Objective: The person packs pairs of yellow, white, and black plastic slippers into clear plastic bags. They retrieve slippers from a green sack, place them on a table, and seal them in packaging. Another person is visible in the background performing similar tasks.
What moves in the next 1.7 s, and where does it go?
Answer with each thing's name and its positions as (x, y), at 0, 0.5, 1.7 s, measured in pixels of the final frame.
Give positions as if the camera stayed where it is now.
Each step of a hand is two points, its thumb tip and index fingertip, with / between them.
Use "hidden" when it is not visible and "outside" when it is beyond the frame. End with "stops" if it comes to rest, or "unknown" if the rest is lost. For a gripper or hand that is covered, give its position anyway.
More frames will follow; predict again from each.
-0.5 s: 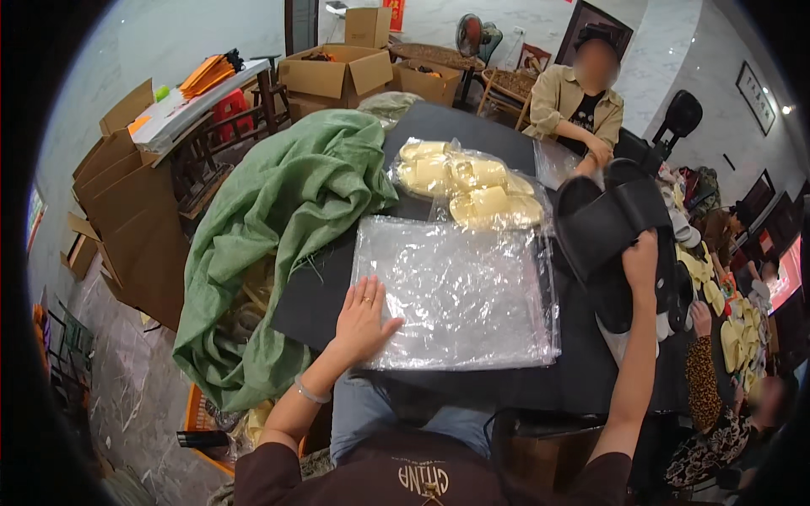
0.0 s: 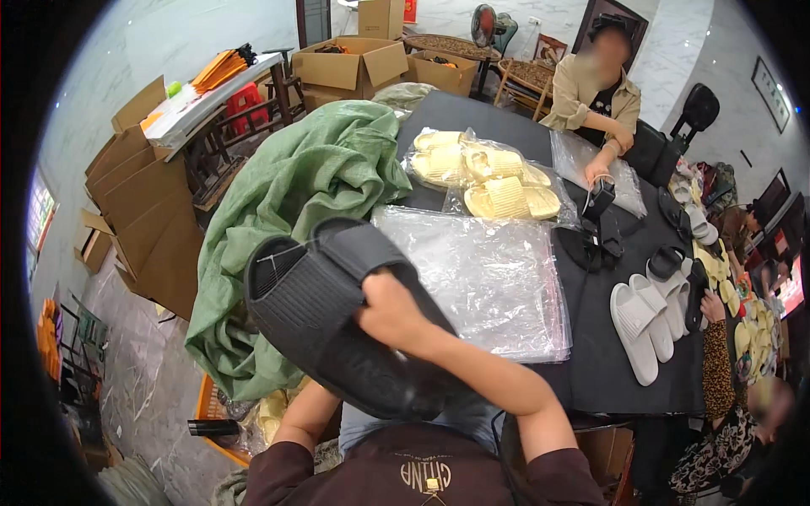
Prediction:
pair of black slippers: (348, 316) (453, 293) (456, 297)
left hand: (391, 320)/(385, 293) (404, 302)/(393, 275) (418, 319)/(412, 290)
right hand: (369, 302)/(369, 287) (455, 281)/(464, 282) (455, 286)/(466, 278)

